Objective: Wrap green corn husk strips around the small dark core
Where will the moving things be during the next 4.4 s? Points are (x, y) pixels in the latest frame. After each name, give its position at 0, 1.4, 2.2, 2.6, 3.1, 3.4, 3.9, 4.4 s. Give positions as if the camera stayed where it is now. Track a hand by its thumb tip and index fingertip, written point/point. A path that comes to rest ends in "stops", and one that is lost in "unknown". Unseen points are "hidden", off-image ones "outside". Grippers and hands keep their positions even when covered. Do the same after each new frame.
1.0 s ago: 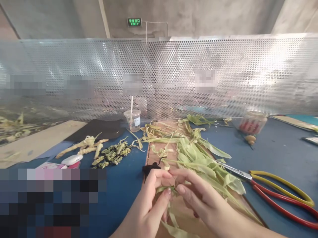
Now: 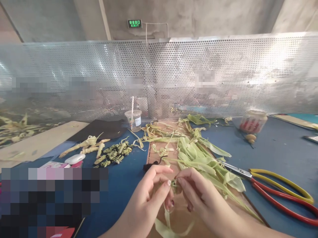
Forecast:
small dark core wrapped with green corn husk strips: (173, 184) (176, 179) (175, 183) (174, 181) (178, 190) (178, 192) (175, 192) (174, 190)
left hand: (171, 180)/(172, 175) (172, 176)/(175, 188) (171, 177)/(169, 191) (168, 177)/(168, 193) (179, 184)/(182, 193) (178, 188)/(178, 197) (172, 184)/(171, 196) (173, 183)/(170, 195)
right hand: (180, 182)/(177, 187) (186, 175)/(184, 184) (185, 184)/(177, 173) (185, 188)/(188, 188) (185, 198)/(182, 208) (187, 206)/(190, 218) (187, 206)/(189, 222) (187, 195)/(182, 198)

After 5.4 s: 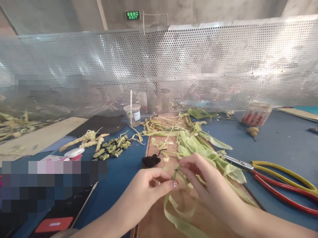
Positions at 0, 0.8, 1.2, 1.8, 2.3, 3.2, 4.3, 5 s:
small dark core wrapped with green corn husk strips: (176, 173) (175, 176) (170, 172) (172, 172) (173, 175) (178, 180) (178, 188) (179, 186)
left hand: (177, 182)/(179, 190) (177, 180)/(173, 182) (166, 166)/(166, 170) (166, 167)/(167, 179) (167, 168)/(171, 177) (179, 182)/(181, 196) (177, 190)/(176, 204) (180, 185)/(182, 202)
right hand: (186, 170)/(181, 167) (176, 185)/(172, 165) (182, 184)/(175, 156) (176, 183)/(177, 184) (180, 182)/(179, 196) (184, 172)/(178, 171) (190, 175)/(185, 180) (184, 183)/(177, 177)

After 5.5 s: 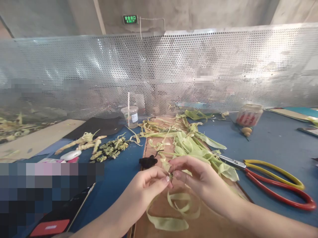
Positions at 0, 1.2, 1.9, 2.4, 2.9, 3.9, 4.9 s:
left hand: (170, 177)/(172, 190) (169, 176)/(167, 186) (172, 177)/(168, 184) (171, 179)/(166, 187) (166, 170)/(168, 175) (167, 176)/(166, 170) (165, 170)/(168, 170)
right hand: (176, 173)/(170, 167) (178, 174)/(174, 174) (181, 175)/(177, 181) (183, 176)/(178, 180) (180, 174)/(177, 178) (180, 175)/(171, 173) (183, 168)/(174, 166)

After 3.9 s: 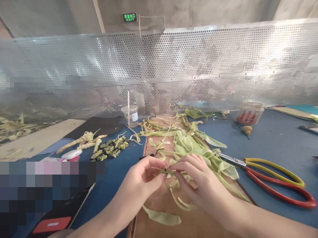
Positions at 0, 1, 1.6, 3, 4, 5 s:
left hand: (166, 174)/(166, 168) (165, 168)/(167, 168) (158, 160)/(156, 160) (165, 171)/(166, 169) (162, 165)/(165, 164) (163, 168)/(166, 167)
right hand: (180, 173)/(170, 171) (182, 166)/(173, 164) (182, 179)/(171, 166) (176, 174)/(173, 179) (182, 162)/(178, 160) (182, 162)/(177, 156)

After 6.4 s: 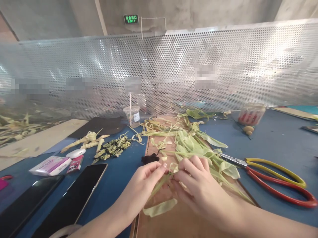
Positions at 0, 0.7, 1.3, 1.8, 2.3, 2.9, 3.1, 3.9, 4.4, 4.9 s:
left hand: (166, 164)/(167, 180) (166, 174)/(169, 183) (167, 170)/(166, 181) (173, 173)/(173, 169) (170, 171)/(172, 179) (173, 175)/(169, 176) (172, 174)/(166, 172) (172, 171)/(171, 172) (172, 173)/(169, 173) (172, 171)/(172, 170)
right hand: (177, 179)/(181, 186) (179, 193)/(184, 201) (180, 195)/(182, 201) (181, 171)/(181, 175) (179, 166)/(179, 173) (178, 166)/(178, 172) (175, 178)/(175, 178) (174, 176)/(172, 179) (177, 182)/(175, 171) (175, 174)/(179, 179)

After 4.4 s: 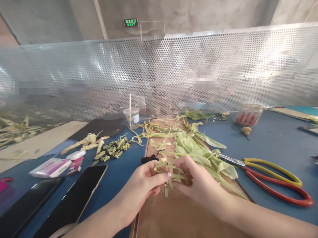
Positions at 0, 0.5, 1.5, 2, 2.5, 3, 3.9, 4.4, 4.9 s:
left hand: (171, 173)/(168, 173) (170, 172)/(171, 171) (171, 170)/(171, 175) (168, 166)/(168, 173) (164, 163)/(163, 167) (166, 163)/(166, 168) (168, 167)/(166, 173) (166, 165)/(166, 170) (168, 168)/(168, 170)
right hand: (176, 182)/(174, 172) (174, 175)/(178, 179) (179, 163)/(183, 187) (169, 181)/(171, 188) (171, 186)/(186, 196) (185, 183)/(169, 181) (183, 174)/(184, 189) (177, 178)/(177, 176) (179, 178)/(171, 171)

